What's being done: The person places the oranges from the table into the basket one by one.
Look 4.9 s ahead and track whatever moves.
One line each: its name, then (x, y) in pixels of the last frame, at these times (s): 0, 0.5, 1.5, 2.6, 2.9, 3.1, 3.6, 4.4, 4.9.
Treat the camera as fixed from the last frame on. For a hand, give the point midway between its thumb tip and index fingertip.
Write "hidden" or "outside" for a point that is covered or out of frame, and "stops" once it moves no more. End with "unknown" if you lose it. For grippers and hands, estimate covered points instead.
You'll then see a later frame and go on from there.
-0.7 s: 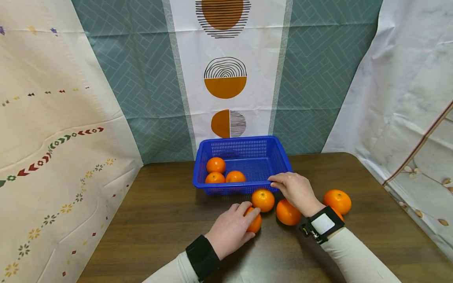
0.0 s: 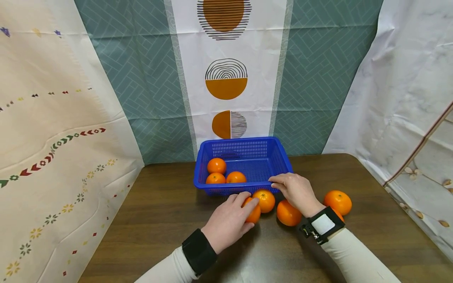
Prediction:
orange: (249, 210) (249, 207) (247, 197) (246, 185) (245, 182) (244, 179) (243, 174) (241, 166) (240, 160)
left hand: (255, 213) (256, 210) (253, 198) (252, 186) (250, 183) (250, 181) (249, 176) (247, 167) (245, 160)

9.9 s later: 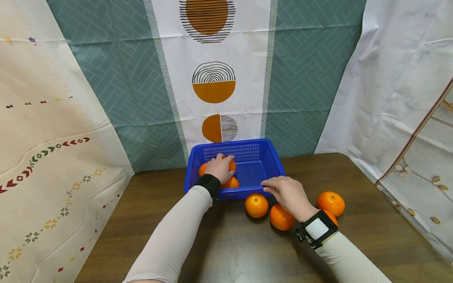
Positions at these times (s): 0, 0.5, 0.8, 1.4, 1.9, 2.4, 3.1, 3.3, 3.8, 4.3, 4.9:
left hand: (233, 164) (234, 166) (233, 167) (233, 167) (233, 166) (234, 166) (230, 162) (228, 162) (226, 165) (226, 171) (224, 178)

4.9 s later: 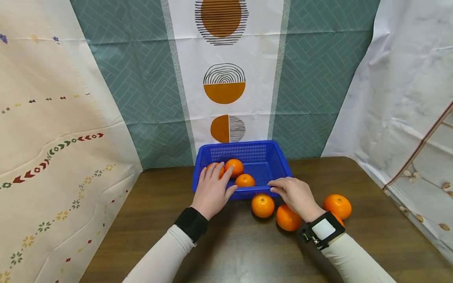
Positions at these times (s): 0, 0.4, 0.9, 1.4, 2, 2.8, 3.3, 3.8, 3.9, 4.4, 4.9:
left hand: (232, 177) (229, 184) (224, 188) (223, 189) (222, 192) stops
right hand: (268, 188) (268, 188) (268, 188) (268, 188) (268, 189) (268, 189) (268, 188) (277, 189) (279, 190) (291, 192) (308, 191)

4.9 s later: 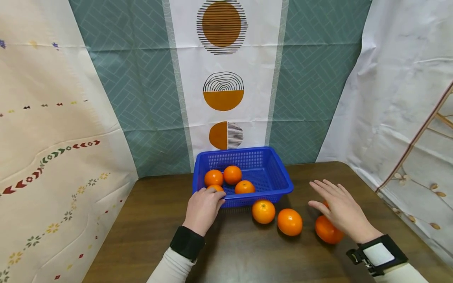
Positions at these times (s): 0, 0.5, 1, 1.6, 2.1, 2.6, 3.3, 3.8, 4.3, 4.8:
orange: (335, 211) (335, 211) (335, 211) (335, 211) (335, 211) (335, 211) (334, 209) (335, 209) (330, 202) (322, 196)
right hand: (308, 194) (318, 195) (323, 198) (325, 201) (325, 203) (325, 205) (325, 205) (324, 204) (320, 199) (311, 193)

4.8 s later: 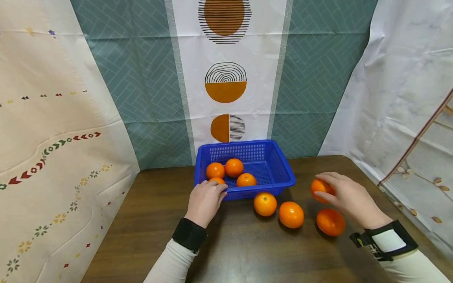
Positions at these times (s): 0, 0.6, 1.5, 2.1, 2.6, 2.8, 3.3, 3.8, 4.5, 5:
orange: (324, 190) (310, 182) (288, 172) (278, 169) (275, 171) (271, 172) (267, 176) (261, 179) stops
right hand: (314, 187) (300, 180) (278, 169) (268, 166) (263, 168) (261, 169) (257, 173) (252, 175) stops

